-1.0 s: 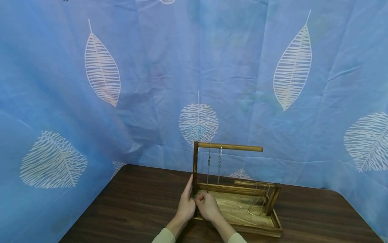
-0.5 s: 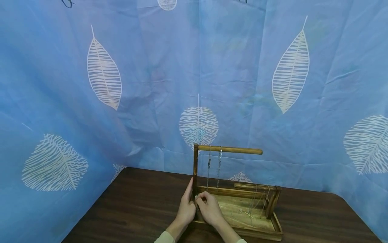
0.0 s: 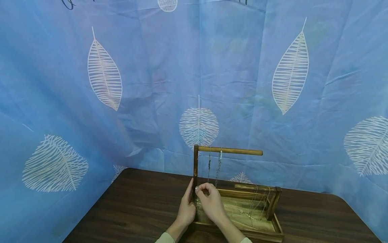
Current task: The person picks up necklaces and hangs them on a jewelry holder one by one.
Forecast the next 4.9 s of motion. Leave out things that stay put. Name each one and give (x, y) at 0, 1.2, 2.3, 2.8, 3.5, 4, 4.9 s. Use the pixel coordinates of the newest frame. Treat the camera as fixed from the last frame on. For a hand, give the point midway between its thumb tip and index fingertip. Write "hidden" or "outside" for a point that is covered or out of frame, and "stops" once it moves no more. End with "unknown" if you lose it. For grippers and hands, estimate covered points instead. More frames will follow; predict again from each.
thin silver necklace with pendant: (197, 196) (201, 178) (208, 169) (219, 165) (241, 162) (257, 159) (254, 157)
right hand: (201, 190) (206, 165) (213, 153) (225, 150) (247, 146) (263, 143) (260, 138)

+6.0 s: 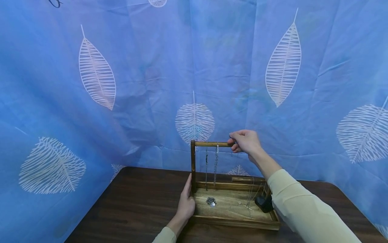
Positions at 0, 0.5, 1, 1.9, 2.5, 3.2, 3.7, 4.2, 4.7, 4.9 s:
thin silver necklace with pendant: (229, 150) (228, 152) (231, 155) (227, 157) (227, 158) stops
right hand: (235, 134) (234, 135) (234, 134) (231, 143) (232, 146) (233, 148) (217, 162) (208, 191) (210, 200) (209, 200)

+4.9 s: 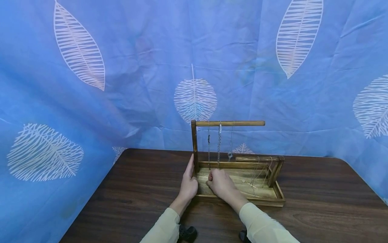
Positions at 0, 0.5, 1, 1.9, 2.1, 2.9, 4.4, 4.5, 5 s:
chunky silver chain necklace: hidden hidden hidden hidden hidden (204, 176) (207, 170) (207, 169) (206, 158)
right hand: (212, 183) (213, 182) (213, 183) (214, 180) (214, 177) (209, 165) (206, 141) (207, 139) (208, 125)

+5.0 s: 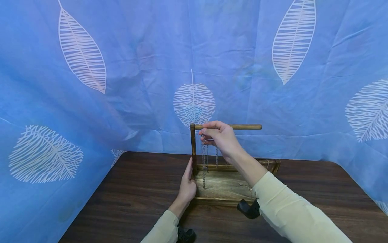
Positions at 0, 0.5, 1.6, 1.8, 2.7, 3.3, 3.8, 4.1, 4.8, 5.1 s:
chunky silver chain necklace: (204, 160) (203, 152) (215, 145) (219, 145) (232, 145) (242, 144) (250, 145) (254, 145) (262, 144) (263, 145)
right hand: (207, 128) (205, 120) (217, 116) (223, 117) (237, 115) (247, 115) (256, 115) (260, 115) (268, 115) (270, 116)

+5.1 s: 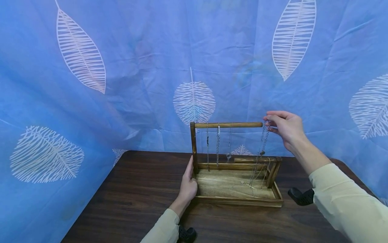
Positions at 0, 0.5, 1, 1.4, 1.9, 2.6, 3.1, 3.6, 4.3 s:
chunky silver chain necklace: (264, 143) (261, 143) (256, 142) (250, 143) (245, 143) (244, 146) (244, 149) (243, 150) (241, 151)
right hand: (270, 113) (268, 113) (262, 114) (257, 114) (253, 115) (251, 118) (250, 123) (249, 128) (248, 130)

